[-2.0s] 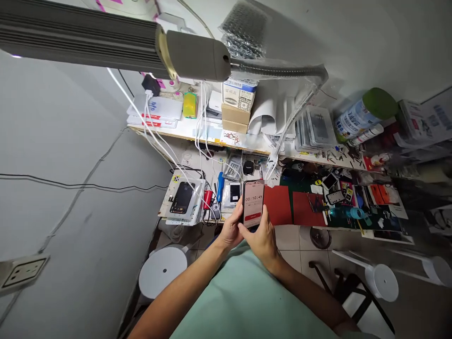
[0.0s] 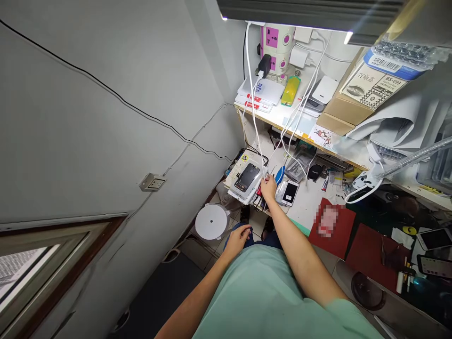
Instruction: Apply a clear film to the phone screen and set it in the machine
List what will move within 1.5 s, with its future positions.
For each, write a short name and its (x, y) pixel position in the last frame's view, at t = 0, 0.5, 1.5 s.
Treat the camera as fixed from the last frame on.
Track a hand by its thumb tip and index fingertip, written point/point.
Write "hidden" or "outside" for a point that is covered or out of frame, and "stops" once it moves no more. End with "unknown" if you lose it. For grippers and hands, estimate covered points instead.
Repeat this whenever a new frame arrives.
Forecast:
left hand: (251, 230)/(251, 228) (251, 226)/(252, 225) (279, 214)/(276, 205)

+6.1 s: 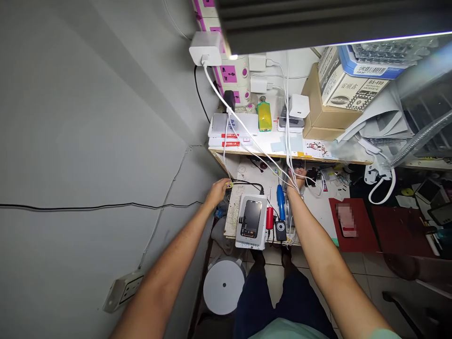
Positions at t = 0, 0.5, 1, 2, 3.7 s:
small yellow wire spool: (229, 186) (200, 206) (95, 313) (80, 304) outside
small black rod tool: hidden hidden (272, 200) (356, 197) hidden
left hand: (233, 185)/(232, 181) (199, 207)/(206, 205) (89, 318)/(110, 302) (79, 299)/(103, 268) outside/(121, 336)

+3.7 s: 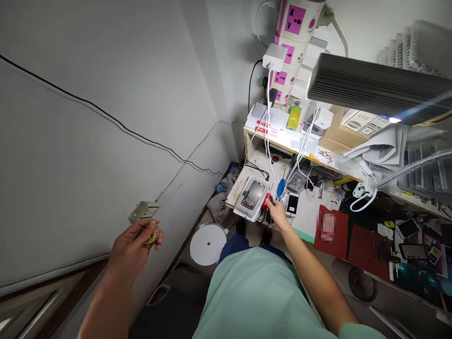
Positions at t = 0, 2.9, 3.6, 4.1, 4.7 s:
small yellow wire spool: (151, 237) (135, 296) (171, 295) (163, 304) (183, 323)
small black rod tool: hidden (260, 237) (260, 223) (263, 229) (302, 252)
left hand: (158, 221)/(159, 223) (147, 282)/(146, 284) (178, 284)/(178, 285) (171, 290)/(172, 291) (190, 309)/(190, 305)

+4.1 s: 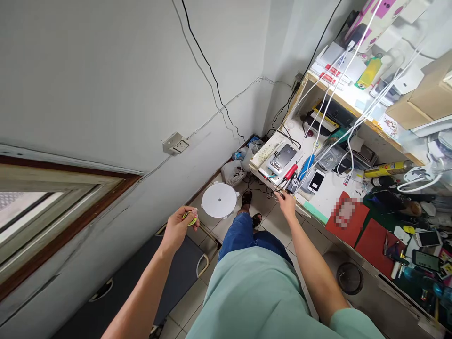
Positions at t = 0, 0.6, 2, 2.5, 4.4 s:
small yellow wire spool: (190, 218) (212, 234) (198, 153) (204, 130) (230, 119)
small black rod tool: (281, 195) (324, 218) (289, 158) (289, 159) (305, 173)
left hand: (198, 209)/(197, 213) (221, 224)/(218, 224) (214, 149)/(205, 155) (218, 130)/(211, 135) (247, 124)/(234, 126)
right hand: (277, 192)/(279, 196) (327, 216)/(319, 216) (292, 150)/(289, 154) (291, 147)/(287, 150) (306, 173)/(302, 174)

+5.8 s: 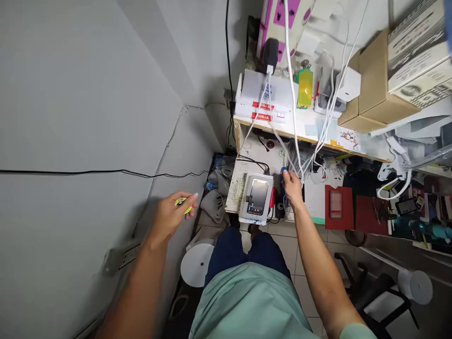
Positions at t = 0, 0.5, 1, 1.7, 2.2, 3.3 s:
small yellow wire spool: (184, 204) (222, 169) (236, 158) (243, 158) stops
small black rod tool: hidden (308, 188) (303, 201) (296, 219) (296, 219) (294, 223)
left hand: (199, 196)/(195, 202) (236, 168)/(230, 173) (248, 159)/(243, 162) (254, 160)/(248, 164) stops

